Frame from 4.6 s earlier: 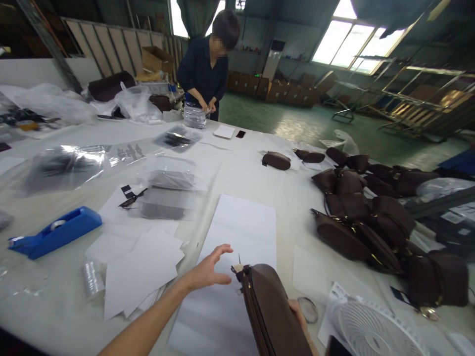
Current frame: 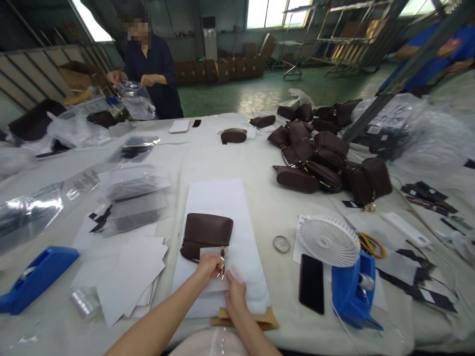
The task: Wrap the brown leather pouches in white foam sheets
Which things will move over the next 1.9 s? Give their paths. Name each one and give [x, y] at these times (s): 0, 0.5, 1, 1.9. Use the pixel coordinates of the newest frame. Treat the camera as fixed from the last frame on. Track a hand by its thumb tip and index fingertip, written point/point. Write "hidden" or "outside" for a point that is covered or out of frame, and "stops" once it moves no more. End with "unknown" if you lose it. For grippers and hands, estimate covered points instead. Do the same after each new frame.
small white wrapping sheet: [215, 269] [226, 273] [224, 273] [226, 257]
left hand: [223, 254]/[224, 260] [223, 261]/[220, 266] [212, 265]/[210, 266] [228, 253]/[228, 256]

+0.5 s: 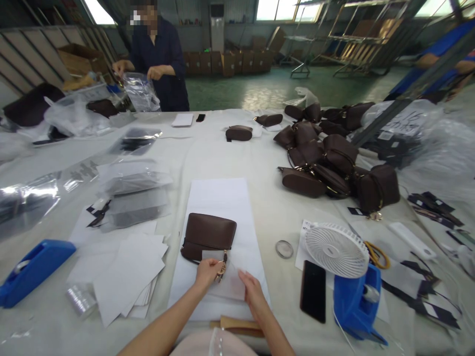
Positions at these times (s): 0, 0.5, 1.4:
small white wrapping sheet: [226, 274] [224, 275] [226, 259]
left hand: [222, 262]/[220, 267] [211, 265]/[209, 267] [229, 254]/[228, 257]

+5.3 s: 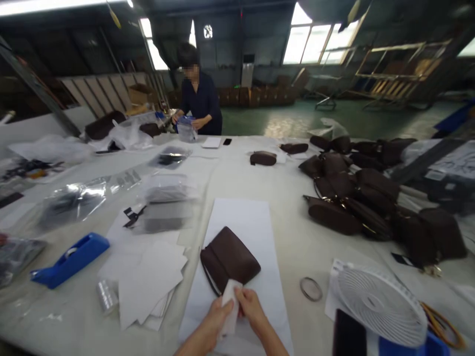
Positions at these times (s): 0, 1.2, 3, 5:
brown leather pouch: [229, 260] [229, 264] [220, 267] hidden
small white wrapping sheet: [231, 305] [228, 319] [217, 319] hidden
left hand: [234, 298]/[236, 302] [235, 334]/[235, 310] [225, 313]/[219, 323] unknown
right hand: [237, 288]/[237, 302] [232, 299]/[233, 314] outside unknown

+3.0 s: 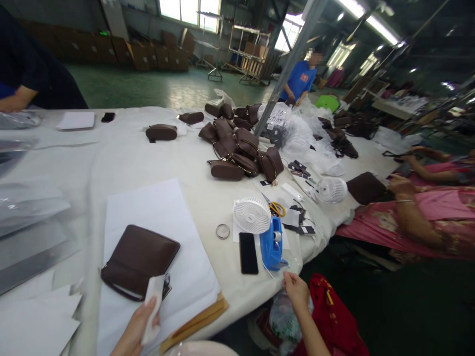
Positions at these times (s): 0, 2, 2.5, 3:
brown leather pouch: [141, 261] hidden hidden [154, 245]
small white wrapping sheet: [153, 307] hidden hidden [168, 274]

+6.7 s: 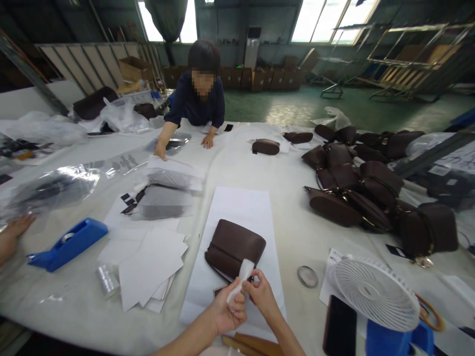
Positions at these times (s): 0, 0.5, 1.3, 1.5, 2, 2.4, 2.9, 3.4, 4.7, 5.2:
brown leather pouch: [235, 250] [237, 252] [241, 256] [239, 260] [240, 256] [241, 256] [239, 257] [239, 257] [239, 259] [243, 258]
small white wrapping sheet: [241, 279] hidden hidden hidden hidden [193, 269] [196, 270] hidden hidden hidden
large white foam sheet: [237, 255] [237, 255] [237, 255] [237, 255] [237, 255] [237, 255] [237, 255] [237, 255] [237, 255] [241, 236]
right hand: [243, 280]/[249, 276] [272, 270]/[266, 274] [247, 258]/[247, 247] [262, 261]/[269, 253] [257, 254]/[261, 250] [258, 254]/[260, 250] [257, 253]/[259, 251] [256, 254]/[258, 251] [284, 243]/[282, 238] [257, 207]/[251, 202]

